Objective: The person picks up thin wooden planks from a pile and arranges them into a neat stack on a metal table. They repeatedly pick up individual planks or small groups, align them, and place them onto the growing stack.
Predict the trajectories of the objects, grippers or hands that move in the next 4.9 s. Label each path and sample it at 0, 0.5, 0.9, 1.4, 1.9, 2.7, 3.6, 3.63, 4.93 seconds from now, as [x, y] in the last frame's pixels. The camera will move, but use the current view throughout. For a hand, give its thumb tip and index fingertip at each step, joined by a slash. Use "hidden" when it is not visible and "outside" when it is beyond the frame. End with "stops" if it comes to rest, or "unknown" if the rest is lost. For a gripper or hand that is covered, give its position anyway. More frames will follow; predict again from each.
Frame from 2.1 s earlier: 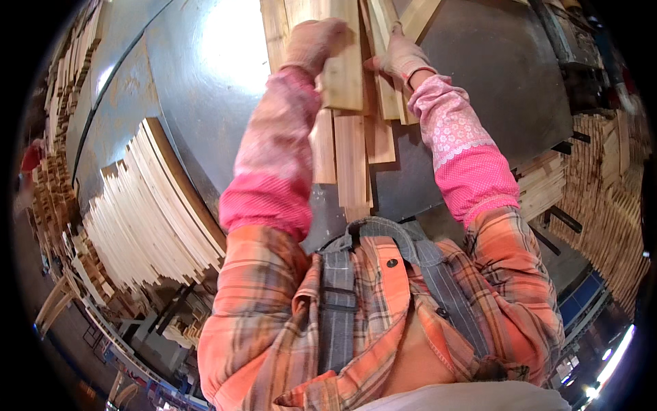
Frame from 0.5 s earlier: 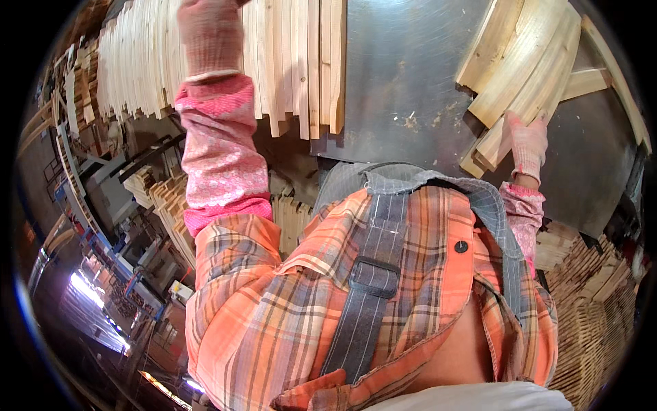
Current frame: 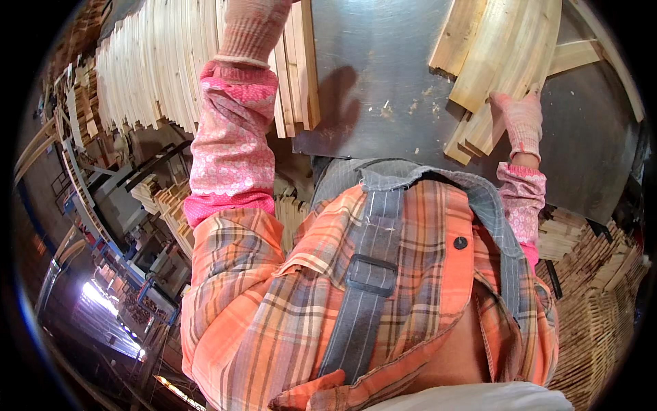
tan wooden plank with knots: [307, 62] [307, 62] [307, 62] [308, 11] [351, 28] [152, 156] [130, 237] [135, 233] hidden
curved wooden plank: [511, 72] [504, 52] [508, 35] [504, 4] [520, 10] [512, 39] hidden hidden [470, 40]
left hand: outside [427, 125]/[419, 106] [355, 131]/[348, 97] [364, 108]/[336, 68] [360, 67]/[364, 43] [216, 170]/[202, 130] [143, 255]/[139, 250] [150, 258]/[147, 254] [316, 55]/[302, 20]
right hand: [496, 93]/[532, 89] [485, 50]/[520, 44] [477, 51]/[526, 45] [470, 51]/[515, 30] [476, 55]/[516, 30] [348, 35]/[346, 16] [134, 194]/[129, 181] [140, 187]/[136, 174] [462, 116]/[500, 100]

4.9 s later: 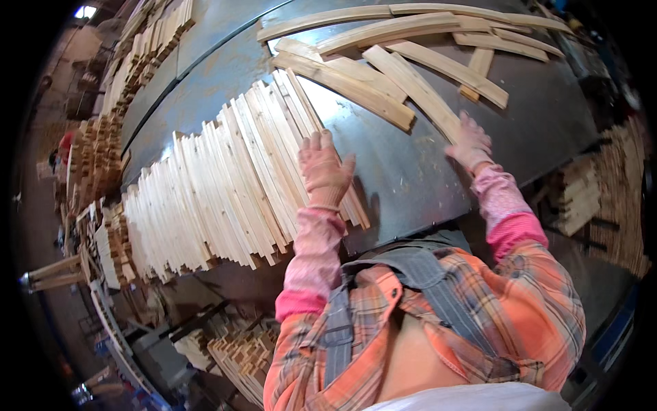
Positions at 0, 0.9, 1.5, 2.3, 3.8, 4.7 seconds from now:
wide tan wooden plank: [344, 90] [344, 90] [344, 90] [344, 90] [324, 85] [334, 132]
curved wooden plank: [419, 95] [447, 131] stops
small bunch of curved planks: [388, 31] [388, 31] [388, 31] [394, 57] [411, 69] [349, 144]
long narrow wooden plank: [447, 9] [447, 9] [407, 8] [297, 21] hidden hidden
left hand: [339, 159]/[319, 137] [341, 164]/[311, 145] [339, 174]/[311, 155] [336, 165]/[308, 146] [389, 125]/[350, 113] [368, 170]/[336, 166]
right hand: [449, 150]/[461, 120] [362, 76]/[365, 49] [404, 25]/[412, 20] [418, 78]/[415, 55] [431, 99]/[416, 86] [377, 204]/[378, 176]

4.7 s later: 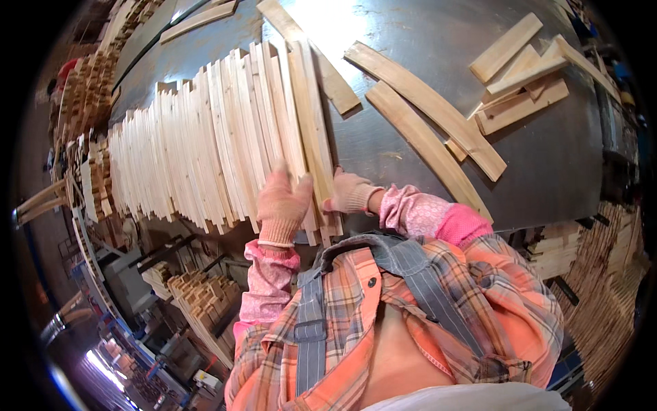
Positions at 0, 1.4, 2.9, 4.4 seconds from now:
curved wooden plank: [431, 103] [430, 67] [334, 157] hidden
small bunch of curved planks: [313, 139] [294, 134] hidden hidden
left hand: [316, 180]/[288, 166] [314, 143]/[287, 117] [316, 149]/[287, 121] [439, 71]/[412, 63]
right hand: [327, 207]/[340, 174] [425, 128]/[439, 93] [337, 200]/[347, 178] [518, 34]/[527, 40]

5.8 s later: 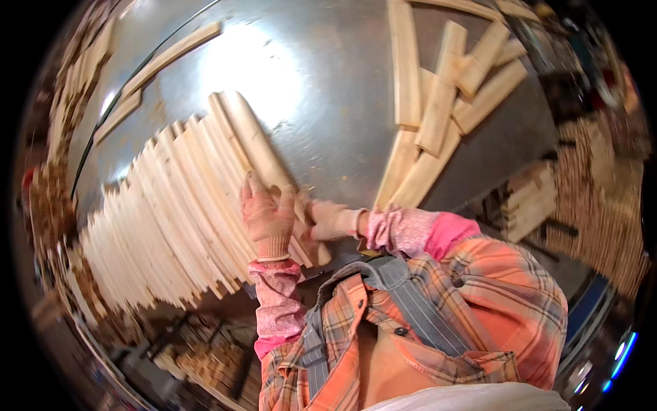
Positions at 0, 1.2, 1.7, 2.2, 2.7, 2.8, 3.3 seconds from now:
light wooden plank: [249, 175] [254, 192] hidden hidden hidden hidden hidden
smooth tan wooden plank: [395, 175] [398, 190] [368, 170] [301, 186] [285, 171] stops
curved wooden plank: [426, 173] [434, 160] [433, 200] [359, 161] [300, 173] stops
short wooden plank: [441, 87] [441, 87] [441, 87] [441, 87] [441, 89] [422, 99] hidden
left hand: [290, 191]/[260, 172] [406, 188]/[398, 179] [357, 161]/[348, 156] [304, 171]/[284, 165] [313, 175]/[294, 147] [310, 176]/[291, 150] [302, 170]/[278, 143]
right hand: [310, 234]/[309, 200] [422, 167]/[422, 160] [424, 219]/[415, 208] [356, 201]/[366, 199] [409, 130]/[440, 119] [395, 156]/[422, 137] [391, 86]/[391, 67]

